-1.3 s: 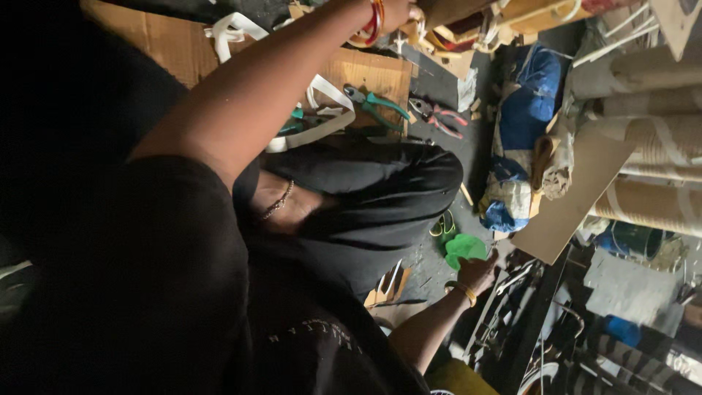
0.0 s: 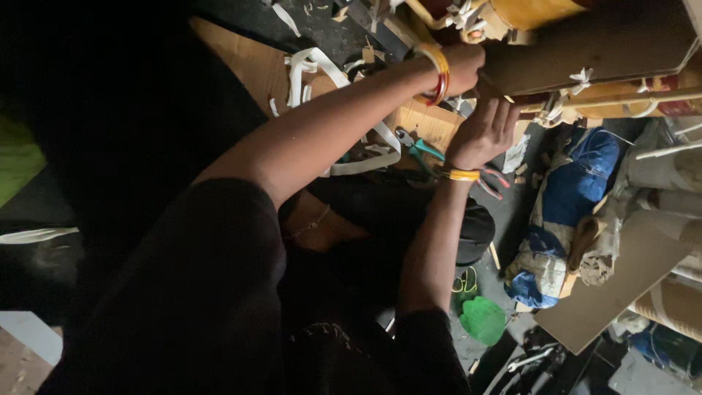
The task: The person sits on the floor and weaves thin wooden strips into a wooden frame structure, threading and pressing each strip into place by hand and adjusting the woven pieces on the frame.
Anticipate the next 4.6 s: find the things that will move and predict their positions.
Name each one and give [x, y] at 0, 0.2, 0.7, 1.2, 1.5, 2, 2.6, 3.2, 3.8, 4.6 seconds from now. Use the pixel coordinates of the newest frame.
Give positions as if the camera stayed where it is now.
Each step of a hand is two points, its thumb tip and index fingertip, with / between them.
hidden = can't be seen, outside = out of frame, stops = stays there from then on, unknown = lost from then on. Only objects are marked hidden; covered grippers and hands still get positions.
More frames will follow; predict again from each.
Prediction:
left hand: [473, 76]/[470, 76] [465, 80]/[482, 64] [486, 63]/[500, 49] [492, 64]/[477, 58] [477, 73]/[481, 60] [485, 77]/[473, 86] [494, 64]/[490, 58] [370, 155]/[396, 138] [344, 184]/[375, 149] [332, 161]/[350, 152]
right hand: [485, 97]/[489, 91] [490, 91]/[495, 84] [495, 101]/[500, 86] [469, 109]/[483, 92] [457, 104]/[478, 89] [479, 123]/[519, 99] [469, 155]/[521, 145] [464, 147]/[502, 131] [463, 145]/[487, 132] [489, 164]/[519, 159]

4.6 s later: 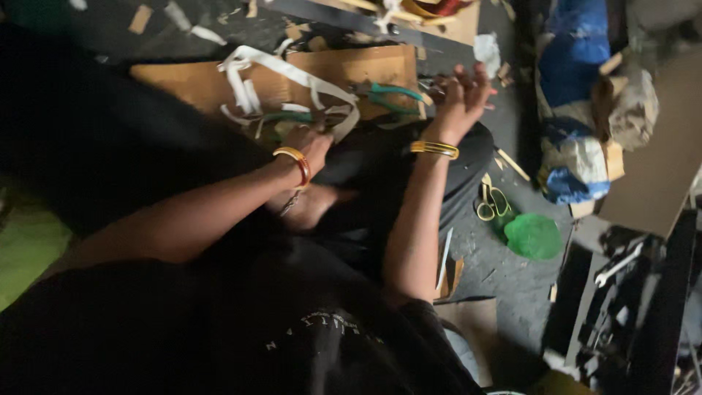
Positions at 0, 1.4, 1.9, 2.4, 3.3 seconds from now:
folded brown paper: [611, 137] [611, 137] [611, 137] [543, 106] [414, 150]
right hand: [457, 75]/[485, 56] [467, 108]/[475, 98] [457, 113]/[464, 105] [489, 118]/[503, 109] [405, 73]/[430, 33]

